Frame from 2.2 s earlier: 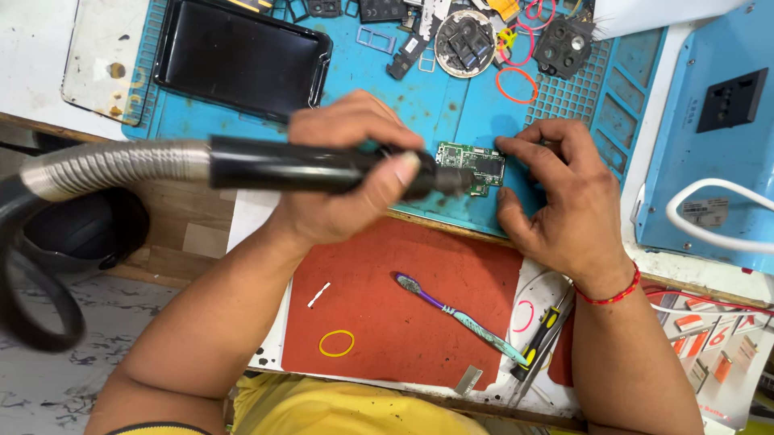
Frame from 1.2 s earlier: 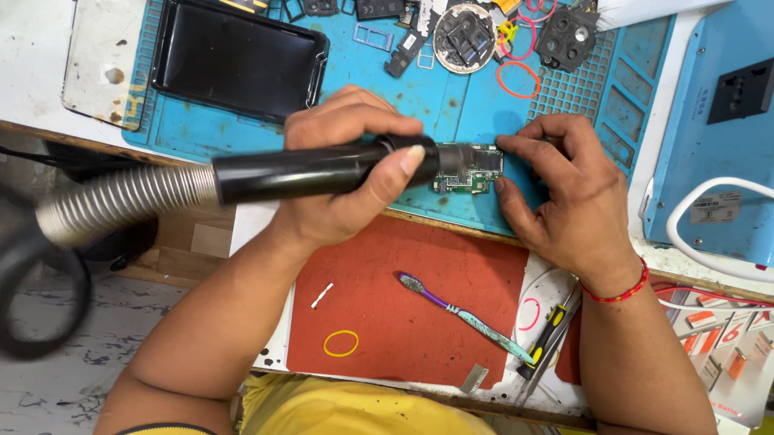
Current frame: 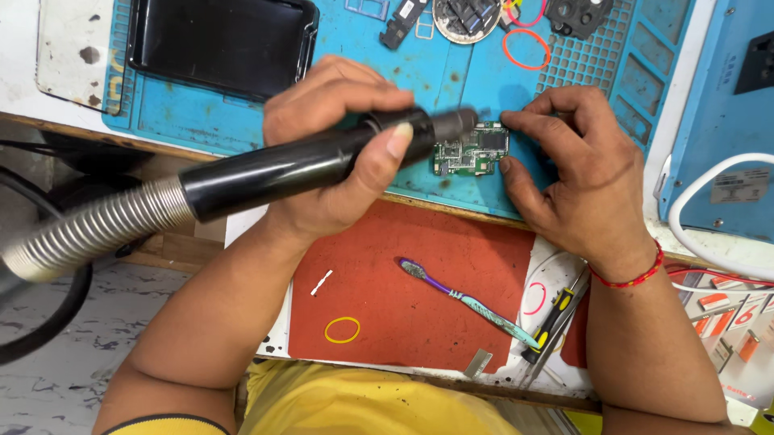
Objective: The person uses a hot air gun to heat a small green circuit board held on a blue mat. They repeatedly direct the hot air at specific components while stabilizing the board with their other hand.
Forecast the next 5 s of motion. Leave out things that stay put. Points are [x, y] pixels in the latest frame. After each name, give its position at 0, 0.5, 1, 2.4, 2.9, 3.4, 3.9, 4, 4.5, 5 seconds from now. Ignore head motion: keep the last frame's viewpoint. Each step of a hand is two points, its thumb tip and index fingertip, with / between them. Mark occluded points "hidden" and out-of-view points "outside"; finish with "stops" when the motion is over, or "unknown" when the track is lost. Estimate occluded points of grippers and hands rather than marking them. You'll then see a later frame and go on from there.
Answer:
black hot air gun with hose: [288, 168] [287, 154] [294, 167] [290, 153] [288, 152] [282, 156] [287, 156] [284, 157] [288, 151] [280, 150]
left hand: [409, 144]/[407, 114] [417, 139]/[412, 109] [419, 154]/[416, 119] [406, 131]/[408, 112] [411, 131]/[410, 110] [406, 143]/[404, 114] [402, 141]/[402, 119] [399, 135]/[400, 115] [405, 143]/[409, 120] [404, 126]/[401, 106]

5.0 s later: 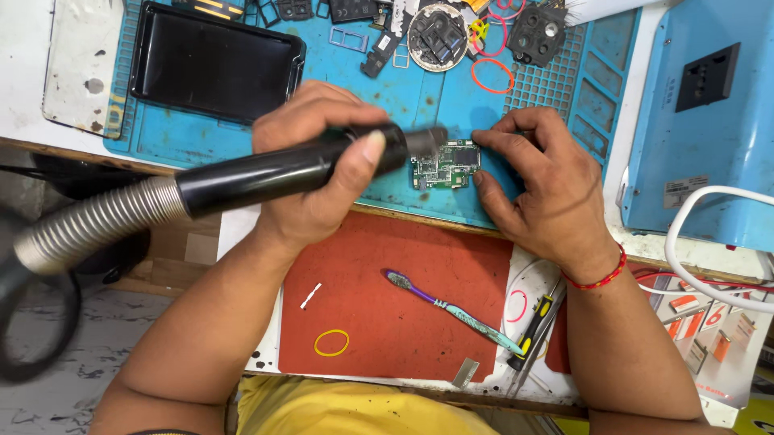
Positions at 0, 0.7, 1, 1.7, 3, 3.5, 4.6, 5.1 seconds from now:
black hot air gun with hose: [271, 174] [274, 178] [264, 72] [322, 5] [354, 24] [336, 21] [337, 31] [310, 22]
left hand: [383, 148]/[380, 131] [380, 150]/[379, 121] [396, 89]/[406, 94] [447, 54]/[427, 67] [465, 59]/[446, 60] [453, 68]/[436, 66] [452, 70]/[434, 66] [436, 74]/[424, 70]
right hand: [480, 175]/[480, 137] [481, 175]/[482, 137] [482, 174]/[487, 137] [483, 172]/[491, 132] [484, 170]/[493, 128] [489, 162]/[498, 125] [483, 167]/[490, 130] [485, 166]/[492, 127]

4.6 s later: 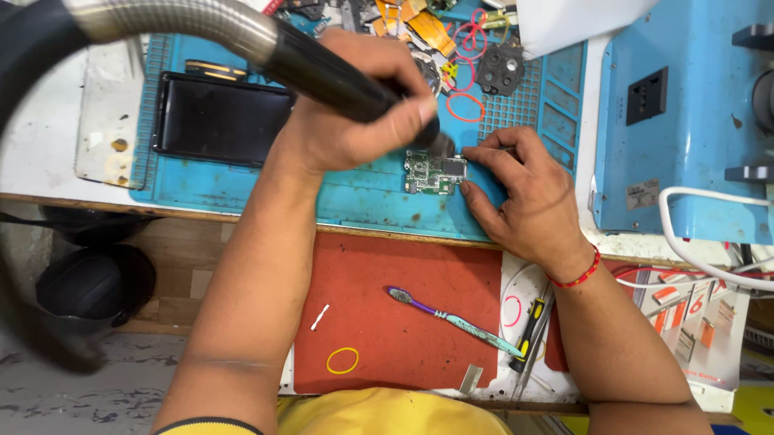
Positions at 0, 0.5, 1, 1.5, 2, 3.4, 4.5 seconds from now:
black hot air gun with hose: [335, 79] [314, 73] [269, 196] [274, 178] [294, 189] stops
left hand: [433, 105]/[418, 102] [421, 110]/[410, 107] [355, 167]/[363, 150] [367, 156]/[371, 145] [382, 173]/[383, 159] [385, 169]/[381, 147] [390, 179]/[386, 158]

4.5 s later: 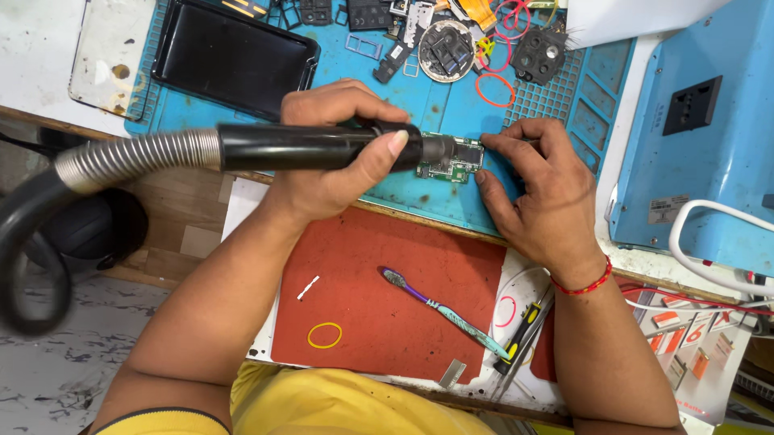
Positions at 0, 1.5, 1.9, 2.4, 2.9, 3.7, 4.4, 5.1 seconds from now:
left hand: [405, 152]/[404, 130] [398, 144]/[397, 124] [398, 150]/[399, 130] [398, 152]/[400, 130] [405, 155]/[401, 130] [398, 149]/[400, 128] [396, 146]/[394, 128] [391, 143]/[390, 123]

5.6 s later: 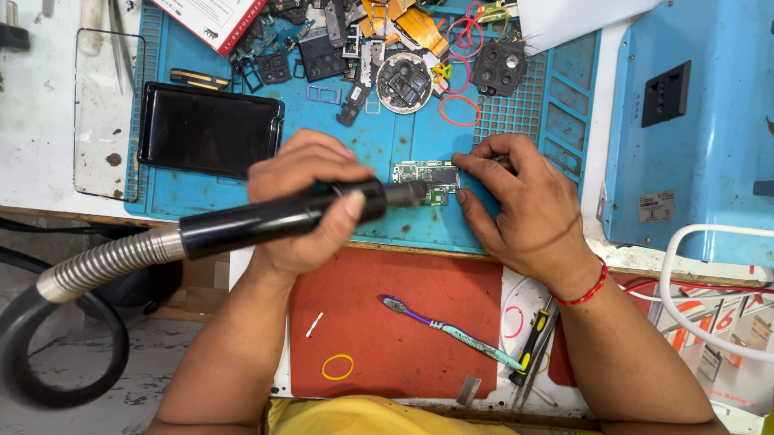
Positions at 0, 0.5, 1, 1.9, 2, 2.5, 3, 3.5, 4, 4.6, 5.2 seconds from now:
black hot air gun with hose: [266, 221] [284, 222] [275, 212] [269, 220] [267, 214] [271, 218] stops
right hand: [462, 196]/[458, 160] [462, 196]/[458, 160] [462, 195]/[459, 159] [461, 197]/[454, 156] [461, 196]/[456, 157] [462, 192]/[459, 156] [460, 194]/[459, 158] [460, 194]/[459, 158] [461, 195]/[460, 159] [461, 196]/[461, 155] [474, 184]/[470, 154]

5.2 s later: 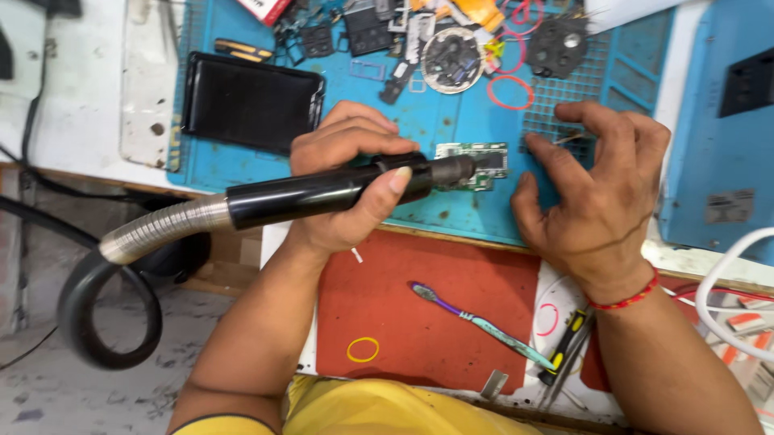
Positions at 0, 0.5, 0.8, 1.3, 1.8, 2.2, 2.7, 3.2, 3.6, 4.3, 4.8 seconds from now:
right hand: [525, 173]/[526, 140] [506, 191]/[528, 117] [513, 185]/[512, 142] [510, 184]/[510, 143] [479, 374]/[480, 359] [472, 375]/[460, 357] [509, 183]/[511, 136] stops

